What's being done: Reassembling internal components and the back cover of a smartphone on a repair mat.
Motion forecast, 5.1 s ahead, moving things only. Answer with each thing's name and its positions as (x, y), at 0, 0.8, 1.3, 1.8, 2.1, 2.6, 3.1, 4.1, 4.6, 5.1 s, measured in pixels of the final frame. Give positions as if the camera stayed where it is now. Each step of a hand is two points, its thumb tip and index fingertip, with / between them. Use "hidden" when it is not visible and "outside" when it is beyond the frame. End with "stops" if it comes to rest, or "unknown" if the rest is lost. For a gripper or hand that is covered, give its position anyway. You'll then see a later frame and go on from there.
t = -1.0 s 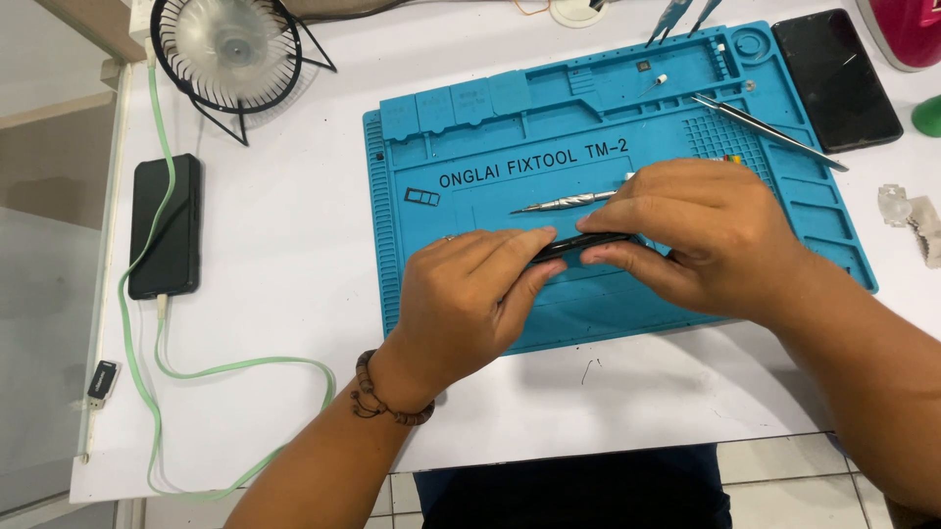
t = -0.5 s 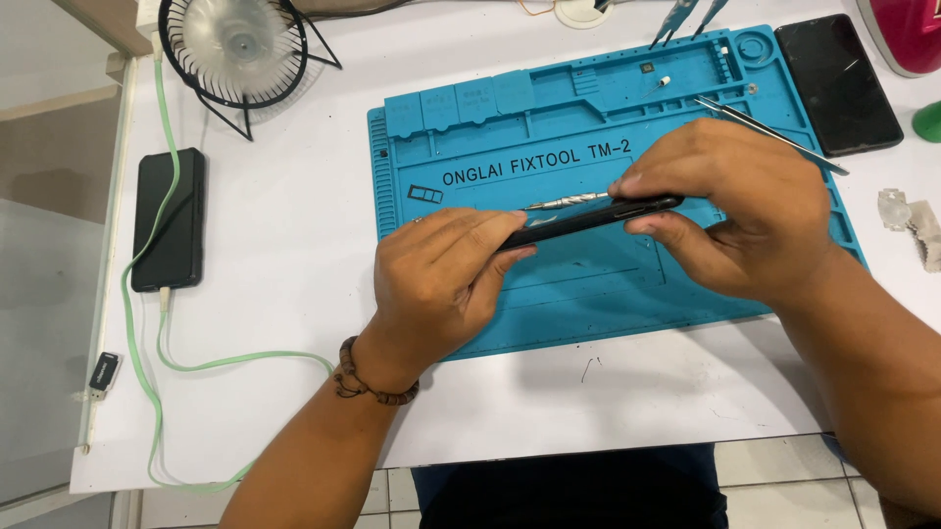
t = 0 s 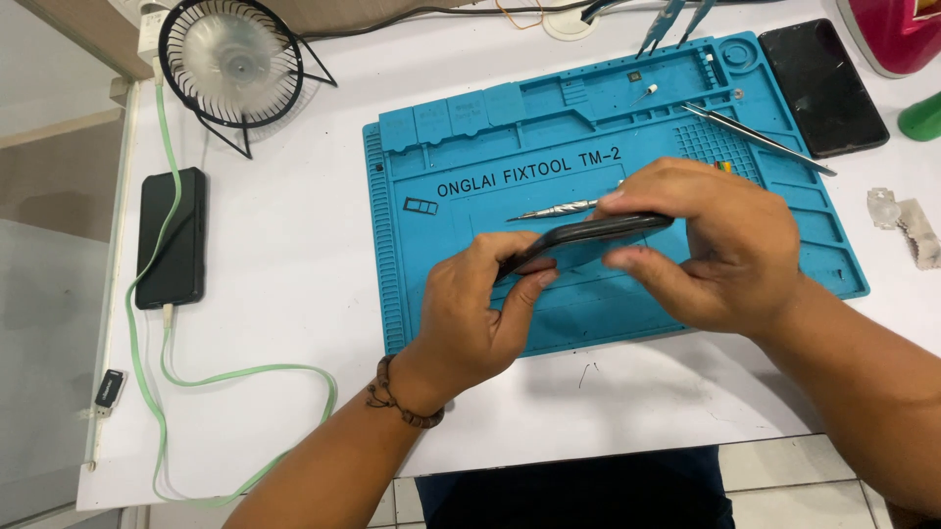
black smartphone being reassembled: (581, 237) (556, 283) (518, 246) (540, 257) (544, 268) (548, 272) (544, 277) (535, 239) (513, 211) (496, 219)
left hand: (545, 273)/(538, 248) (533, 301)/(532, 283) (481, 258)/(473, 232) (511, 269)/(514, 252) (532, 282)/(531, 263) (526, 281)/(531, 271) (539, 293)/(537, 269) (464, 242)/(454, 178) (462, 223)/(454, 197) (469, 228)/(462, 193)
right hand: (605, 259)/(610, 202) (567, 293)/(556, 261) (547, 281)/(564, 261) (558, 274)/(557, 234) (558, 280)/(550, 246) (556, 284)/(549, 248) (564, 284)/(553, 254) (596, 234)/(576, 211) (562, 248)/(551, 202) (517, 311)/(507, 241)

